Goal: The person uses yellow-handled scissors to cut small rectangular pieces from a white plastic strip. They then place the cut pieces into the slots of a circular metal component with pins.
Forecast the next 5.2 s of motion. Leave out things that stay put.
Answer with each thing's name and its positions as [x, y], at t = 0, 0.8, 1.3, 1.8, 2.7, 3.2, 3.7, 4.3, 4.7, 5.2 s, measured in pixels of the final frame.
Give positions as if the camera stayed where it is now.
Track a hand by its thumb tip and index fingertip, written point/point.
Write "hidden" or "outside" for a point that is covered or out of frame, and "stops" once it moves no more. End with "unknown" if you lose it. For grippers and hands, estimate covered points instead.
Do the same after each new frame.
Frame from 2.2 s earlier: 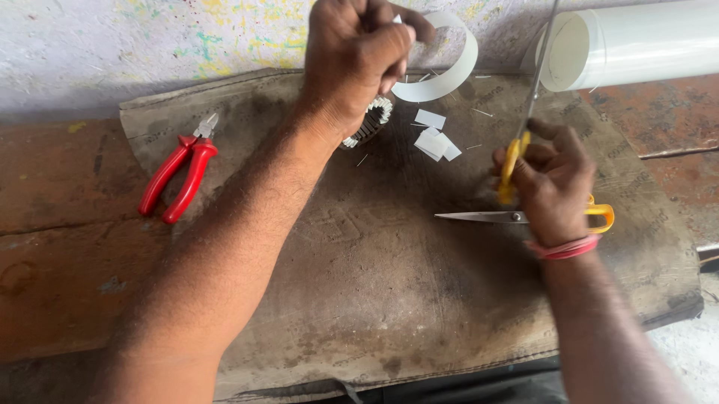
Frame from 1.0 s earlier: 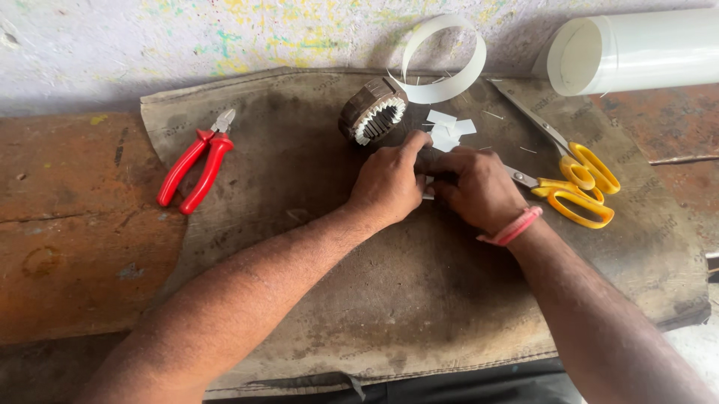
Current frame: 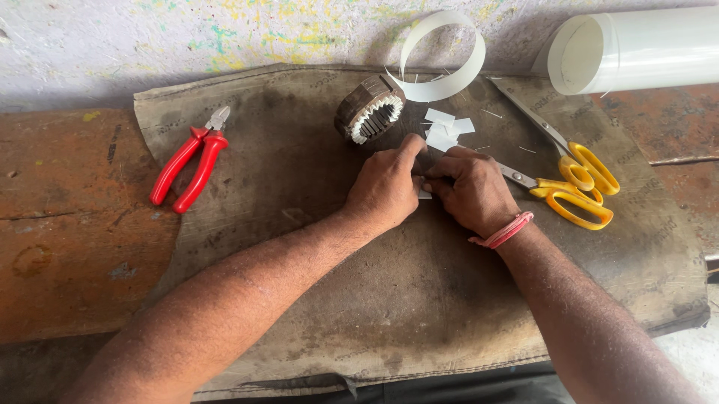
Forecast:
yellow-handled scissors: [536, 186] [538, 186] [539, 186] [537, 185] [553, 210] [545, 202] [532, 201] [547, 201] [526, 200] [529, 206]
small white plastic piece: [425, 192] [426, 192] [426, 193] [424, 188] [432, 180] [434, 181] [434, 181] [438, 171] [429, 169] [431, 172]
left hand: [416, 176]/[420, 151] [414, 177]/[422, 158] [411, 178]/[425, 162] [406, 182]/[415, 175] [422, 198]/[421, 150] [418, 195]/[421, 158] [418, 194]/[420, 158] [434, 212]/[414, 139] [413, 188]/[438, 126] [410, 182]/[433, 140]
right hand: [428, 185]/[424, 172] [434, 186]/[430, 181] [439, 193]/[431, 185] [444, 192]/[436, 181] [457, 173]/[460, 169] [441, 179]/[447, 170] [446, 176]/[451, 167] [458, 175]/[452, 163] [452, 192]/[436, 172] [454, 194]/[442, 179]

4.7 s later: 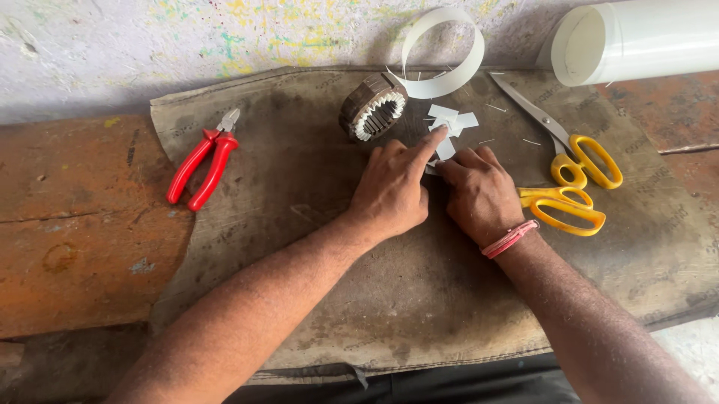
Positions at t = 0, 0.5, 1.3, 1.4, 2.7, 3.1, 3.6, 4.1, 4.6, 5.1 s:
yellow-handled scissors: [563, 137] [563, 137] [563, 137] [563, 137] [563, 137] [563, 137] [563, 137] [564, 143] [481, 138] [438, 132]
yellow-handled scissors: [528, 196] [531, 202] [541, 206] [552, 208] [539, 189] stops
small white plastic piece: [431, 167] [434, 170] [438, 168] [437, 170] [428, 163] [422, 162] [429, 164] [417, 155] [427, 65] [427, 48]
left hand: [417, 186]/[439, 125] [414, 181]/[435, 139] [420, 175]/[431, 145] [424, 175]/[430, 147] [413, 164]/[414, 161] [406, 165]/[411, 161] [426, 162]/[421, 167] [422, 154]/[422, 155] [429, 62]/[427, 73] [429, 45]/[424, 60]
right hand: [456, 189]/[439, 171] [457, 191]/[445, 177] [467, 191]/[452, 176] [481, 173]/[467, 158] [426, 180]/[429, 154] [424, 179]/[426, 149] [490, 145]/[502, 129] [571, 166]/[583, 144] [492, 188]/[471, 130] [457, 199]/[442, 136]

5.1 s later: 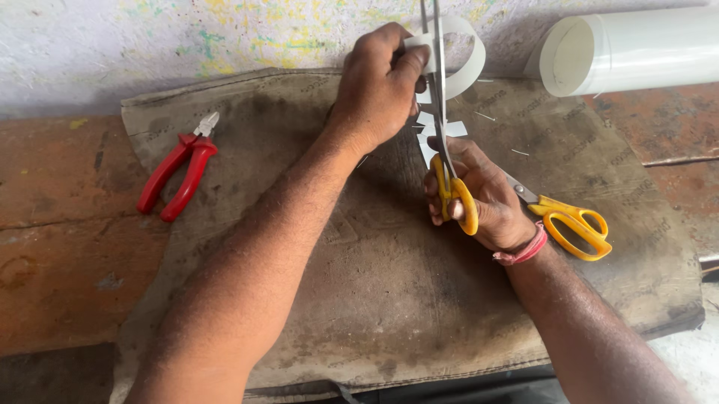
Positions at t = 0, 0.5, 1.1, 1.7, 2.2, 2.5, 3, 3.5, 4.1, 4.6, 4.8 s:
yellow-handled scissors: [443, 144] [436, 139] [435, 142] [440, 143] [532, 127] [550, 143] stops
small white plastic piece: [421, 52] [418, 52] [415, 54] [424, 64] [420, 64] [415, 69] [418, 69] [417, 84] [417, 91] [426, 96] [425, 99]
left hand: [423, 49]/[418, 65] [422, 50]/[422, 60] [419, 51]/[419, 64] [427, 61]/[429, 71] [425, 69]/[423, 58] [416, 56]/[410, 54] [405, 63]/[404, 57] [400, 80]/[401, 74] [399, 86]/[399, 84] [410, 93]/[410, 86] [410, 94]/[411, 92]
right hand: [453, 209]/[435, 143] [451, 212]/[432, 145] [446, 210]/[433, 147] [445, 204]/[433, 150] [507, 153]/[536, 126] [539, 170]/[559, 166] [416, 98]/[435, 46] [415, 98]/[418, 67] [407, 109]/[421, 84] [443, 100]/[442, 94] [442, 101]/[443, 94]

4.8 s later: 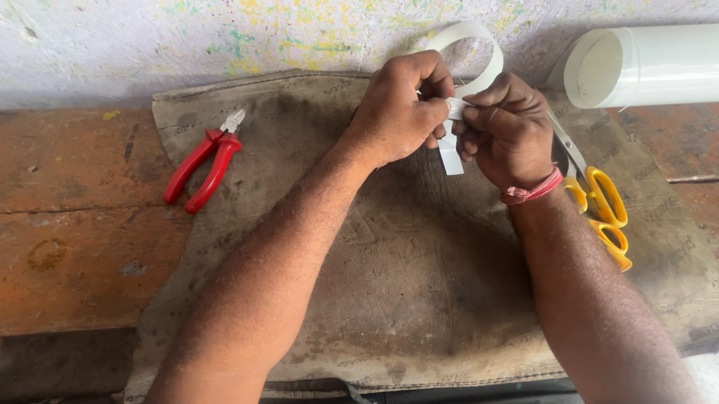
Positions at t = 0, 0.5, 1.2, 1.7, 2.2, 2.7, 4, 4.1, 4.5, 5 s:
small white plastic piece: [456, 108] [451, 106] [441, 109] [429, 118] [407, 147] [408, 140] [402, 148] [403, 146] [402, 145] [408, 150]
circular slotted metal stator: [364, 114] [364, 114] [364, 114] [364, 114] [383, 123] [394, 120] [396, 124] stops
left hand: [442, 102]/[443, 100] [429, 100]/[433, 96] [424, 105]/[424, 104] [412, 58]/[391, 49] [392, 72]/[377, 91] [389, 70]/[395, 82] [401, 77]/[399, 97] stops
right hand: [473, 110]/[475, 103] [441, 123]/[449, 92] [429, 124]/[441, 105] [429, 129]/[441, 116] [407, 158]/[412, 150] [411, 145]/[414, 141] [401, 154]/[403, 144] [399, 153]/[403, 138] [400, 153]/[413, 139] [414, 157]/[436, 142]

